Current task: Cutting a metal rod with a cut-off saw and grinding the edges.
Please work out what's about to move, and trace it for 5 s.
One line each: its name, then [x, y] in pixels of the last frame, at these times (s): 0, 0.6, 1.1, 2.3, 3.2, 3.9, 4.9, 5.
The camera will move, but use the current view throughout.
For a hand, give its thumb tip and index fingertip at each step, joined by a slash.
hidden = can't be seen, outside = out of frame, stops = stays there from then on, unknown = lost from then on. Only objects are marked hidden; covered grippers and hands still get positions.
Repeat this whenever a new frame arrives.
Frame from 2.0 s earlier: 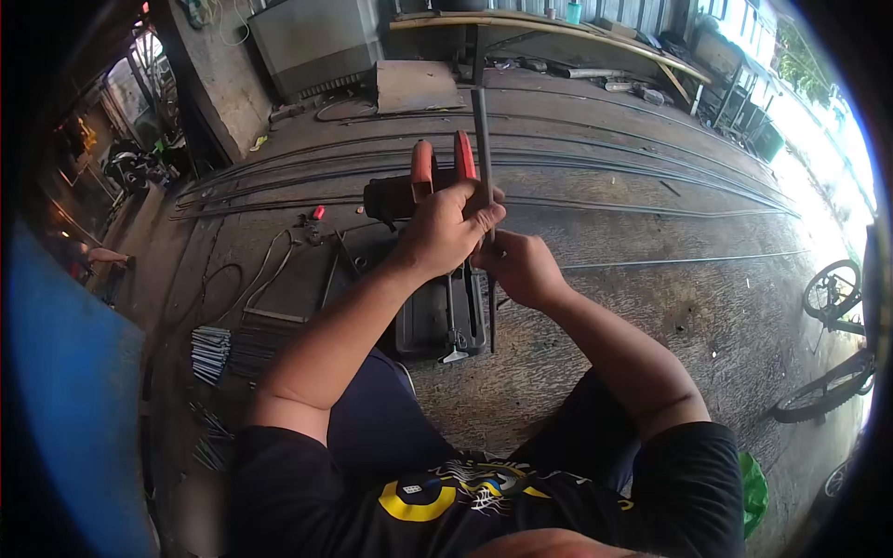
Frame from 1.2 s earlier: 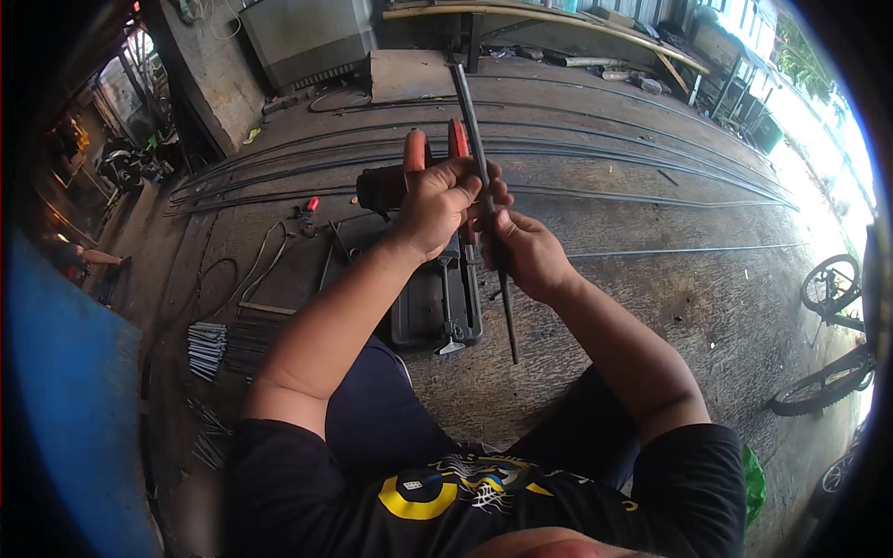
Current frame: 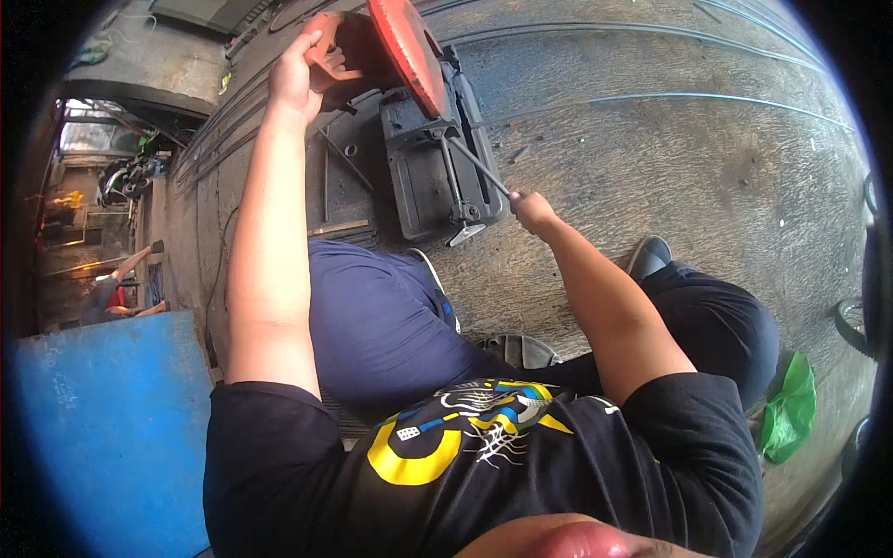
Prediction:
metal rod: [525, 206] [526, 199] [530, 195] [504, 215] [507, 217] [512, 203] [516, 209] [516, 209]
left hand: [315, 33]/[332, 31] [319, 28]/[338, 17] [321, 25]/[337, 12] [314, 28]/[327, 23] stops
right hand: [510, 193]/[513, 208] [493, 190]/[499, 194] [502, 186]/[507, 189] [498, 179]/[498, 201] [490, 178]/[491, 199] [484, 183]/[499, 191] [498, 171]/[496, 186] [498, 171]/[496, 187]

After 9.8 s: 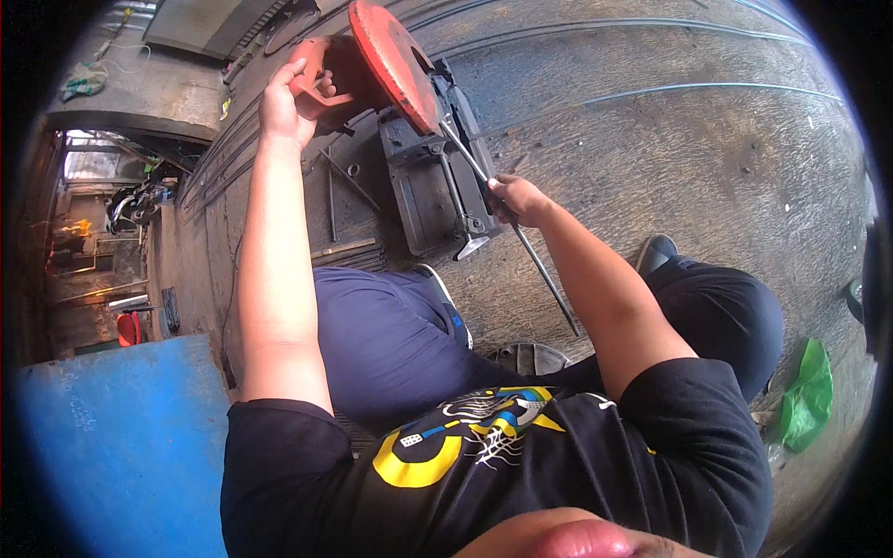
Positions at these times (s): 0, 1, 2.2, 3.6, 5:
metal rod: [513, 223] [523, 196] [509, 220] [517, 208] [549, 87]
right hand: [488, 181]/[489, 196] [488, 183]/[504, 180] [486, 180]/[485, 197] [486, 178]/[498, 184] [508, 95]/[502, 101]

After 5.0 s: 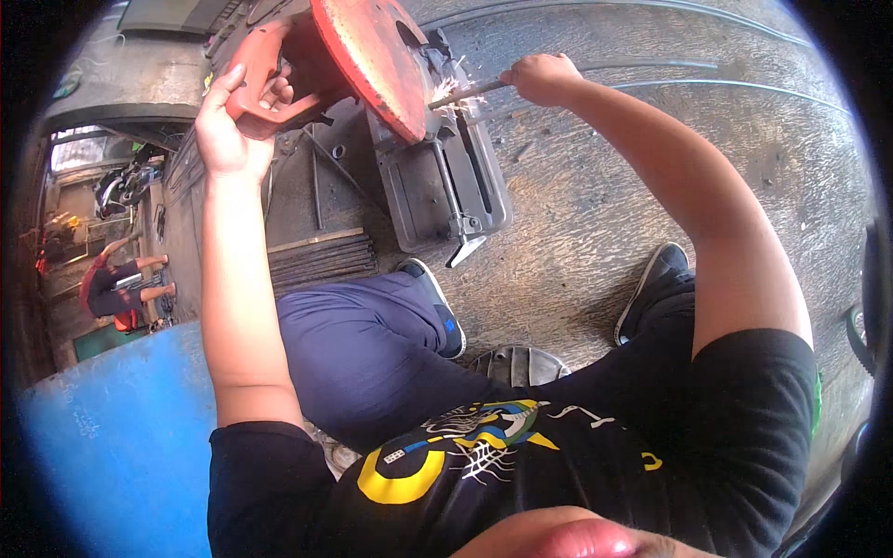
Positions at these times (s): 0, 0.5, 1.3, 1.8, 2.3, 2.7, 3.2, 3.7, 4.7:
metal rod: [565, 71] [563, 76] [562, 83] [562, 83] [564, 83] [572, 94] [573, 99] [576, 98] [571, 87]
left hand: [234, 71]/[263, 56] [235, 69]/[264, 54] [238, 68]/[264, 51] [237, 69]/[261, 51] [247, 85]/[266, 63] [256, 104]/[270, 74] stops
right hand: [516, 77]/[508, 83] [515, 80]/[509, 84] [521, 84]/[509, 86] [518, 83]/[512, 83] [512, 83]/[521, 86] [507, 91]/[523, 96] [513, 98]/[515, 97] [514, 100]/[525, 99] [505, 98]/[525, 96]

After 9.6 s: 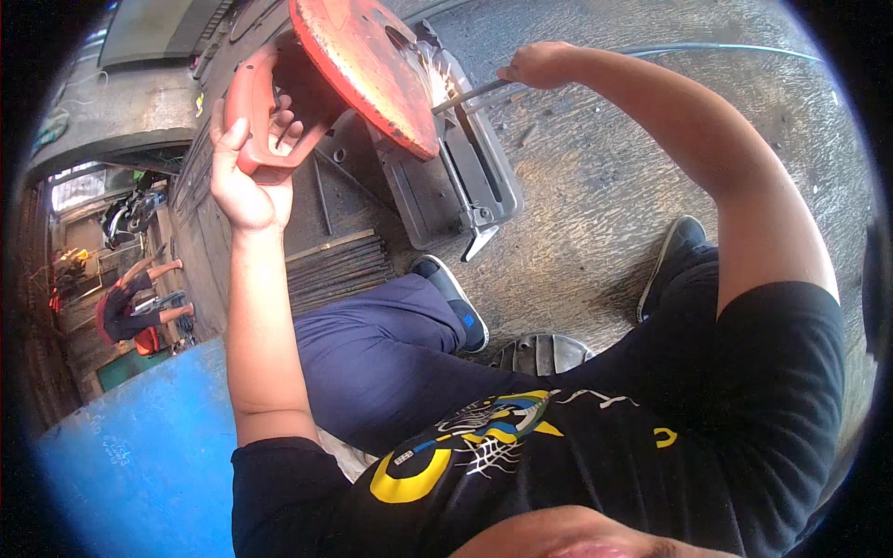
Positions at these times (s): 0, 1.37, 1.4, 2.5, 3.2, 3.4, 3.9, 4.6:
metal rod: [561, 61] [562, 62] [562, 63] [567, 68] [640, 86] [627, 65] [339, 318] [275, 217]
red cut-off saw: [345, 86] [344, 86] [344, 86] [346, 81] [343, 88] [338, 87] [248, 171] [248, 171]
left hand: [237, 124]/[248, 90] [235, 123]/[245, 91] [236, 123]/[245, 91] [236, 120]/[245, 89] [255, 106]/[248, 85] [250, 89]/[222, 86] [262, 371]/[283, 308] [166, 284]/[192, 251]
right hand: [507, 74]/[509, 69] [500, 77]/[524, 73] [500, 77]/[524, 73] [501, 84]/[528, 82] [583, 74]/[629, 94] [565, 27]/[619, 88] [347, 211]/[394, 300] [384, 252]/[396, 217]

